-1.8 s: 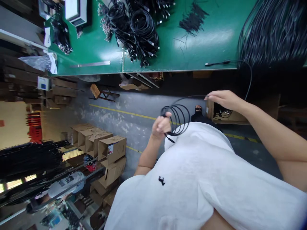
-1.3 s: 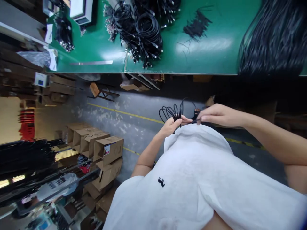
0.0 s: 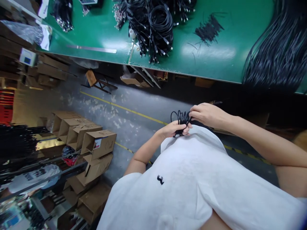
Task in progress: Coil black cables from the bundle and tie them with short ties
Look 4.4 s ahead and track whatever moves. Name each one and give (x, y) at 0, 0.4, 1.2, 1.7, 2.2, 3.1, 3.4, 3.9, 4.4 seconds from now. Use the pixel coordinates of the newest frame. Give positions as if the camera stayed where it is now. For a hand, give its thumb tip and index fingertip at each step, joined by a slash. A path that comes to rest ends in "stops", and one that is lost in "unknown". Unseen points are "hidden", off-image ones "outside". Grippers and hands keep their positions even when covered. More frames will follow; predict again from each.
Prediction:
black cable: (181, 119) (181, 124) (194, 92) (201, 69) (199, 65) (192, 54) (198, 61) (178, 73) (175, 91)
short black tie: hidden hidden hidden hidden hidden (210, 68) (199, 70) hidden hidden
left hand: (188, 126)/(191, 129) (182, 123)/(181, 128) (190, 87)/(190, 100) (204, 63)/(205, 79) (201, 64)/(199, 74) (194, 54)/(197, 63) (198, 52)/(201, 66) (177, 75)/(181, 78) (177, 78)/(178, 87)
right hand: (191, 118)/(190, 118) (184, 119)/(183, 120) (193, 91)/(184, 93) (208, 66)/(194, 75) (202, 57)/(198, 62) (214, 63)/(211, 67) (196, 67)/(200, 72) (181, 76)/(182, 81) (177, 85)/(178, 84)

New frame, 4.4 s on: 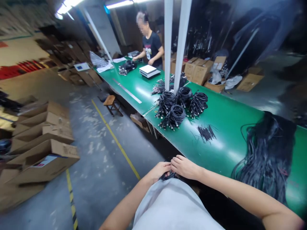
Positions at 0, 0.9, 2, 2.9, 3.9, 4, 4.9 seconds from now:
black cable: (169, 174) (172, 149) (175, 152) (195, 157) (207, 128) (208, 123) (196, 101)
left hand: (175, 165)/(173, 171) (169, 157)/(173, 148) (176, 158)/(176, 147) (187, 150)/(189, 154) (204, 123)/(202, 124) (201, 113)/(200, 115) (187, 96)/(191, 98)
right hand: (172, 169)/(174, 167) (171, 155)/(172, 156) (178, 154)/(176, 154) (201, 157)/(201, 157) (207, 133)/(206, 133) (208, 126)/(207, 125) (200, 101)/(199, 102)

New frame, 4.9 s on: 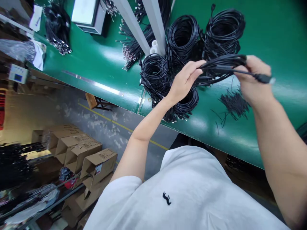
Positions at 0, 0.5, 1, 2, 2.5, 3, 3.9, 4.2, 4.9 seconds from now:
black cable: (222, 68) (186, 95) stops
black cable: hidden hidden hidden outside outside outside (197, 208) outside (189, 219)
left hand: (198, 69)/(207, 64) (176, 109)/(179, 104) (191, 122)/(192, 119) (249, 222)/(252, 210) (231, 218)/(231, 220) (207, 218)/(206, 211) (150, 197)/(156, 202) outside (189, 228)/(196, 225)
right hand: (234, 66)/(228, 64) (204, 115)/(199, 107) (228, 169)/(228, 169) outside unknown

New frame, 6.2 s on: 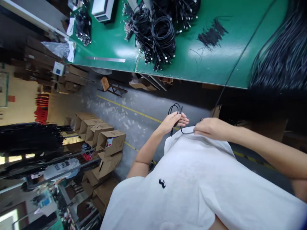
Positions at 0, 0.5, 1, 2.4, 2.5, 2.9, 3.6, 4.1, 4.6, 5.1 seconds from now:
black cable: (176, 115) (178, 120) (190, 119) (162, 110) (173, 112) (181, 123) (183, 118) (179, 128) (173, 129) (170, 123)
left hand: (182, 113)/(184, 117) (172, 114)/(176, 116) (198, 123)/(198, 126) (169, 109)/(169, 110) (182, 116)/(183, 116) (169, 119)/(170, 123) (189, 127)/(191, 125) (177, 129)/(180, 133) (163, 124)/(165, 130) (162, 120)/(163, 124)
right hand: (194, 134)/(196, 135) (237, 101)/(235, 103) (196, 127)/(199, 128) (212, 137)/(213, 137) (199, 134)/(200, 133) (229, 104)/(231, 108) (195, 119)/(195, 119) (181, 123)/(182, 123) (178, 126)/(180, 124) (177, 120)/(174, 112)

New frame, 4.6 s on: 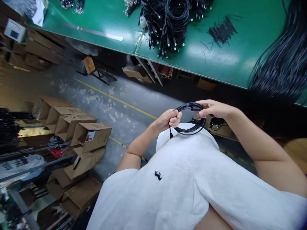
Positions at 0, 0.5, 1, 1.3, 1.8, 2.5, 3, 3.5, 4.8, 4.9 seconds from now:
black cable: (189, 118) (185, 111) (196, 93) (207, 79) (194, 72) (205, 64) (186, 75) (187, 88) (201, 74) (196, 65)
short black tie: hidden hidden hidden hidden (225, 47) (205, 72) (189, 79) hidden hidden hidden
left hand: (181, 110)/(178, 119) (181, 106)/(177, 112) (202, 88)/(199, 98) (205, 80)/(200, 90) (195, 69)/(194, 81) (210, 58)/(208, 70) (188, 80)/(188, 76) (195, 77)/(192, 80) (201, 75)/(198, 68) (194, 72)/(193, 62)
right hand: (195, 115)/(193, 114) (194, 109)/(189, 100) (195, 93)/(196, 96) (212, 75)/(206, 77) (228, 48)/(227, 48) (204, 72)/(203, 78) (193, 78)/(190, 82) (192, 82)/(192, 83) (201, 66)/(200, 68) (200, 67)/(200, 71)

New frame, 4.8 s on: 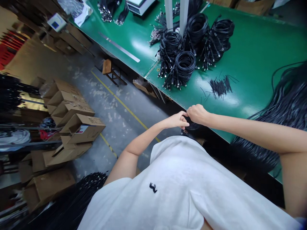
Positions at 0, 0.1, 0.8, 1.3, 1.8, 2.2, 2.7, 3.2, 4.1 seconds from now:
black cable: (189, 122) (187, 113) (182, 116) (194, 121) (214, 105) (227, 85) (206, 40) (187, 41) (201, 61)
left hand: (188, 124)/(188, 116) (183, 119)/(184, 111) (188, 112)/(186, 113) (191, 122)/(189, 118) (198, 113)/(198, 113) (192, 97)/(198, 97) (188, 61)/(192, 62) (182, 65)/(183, 59) (200, 120)/(202, 117)
right hand: (190, 116)/(191, 115) (189, 116)/(190, 118) (188, 112)/(188, 113) (191, 119)/(190, 120) (198, 114)/(196, 120) (219, 103)/(218, 98) (208, 59)/(204, 61) (188, 62)/(190, 57) (218, 148)/(218, 149)

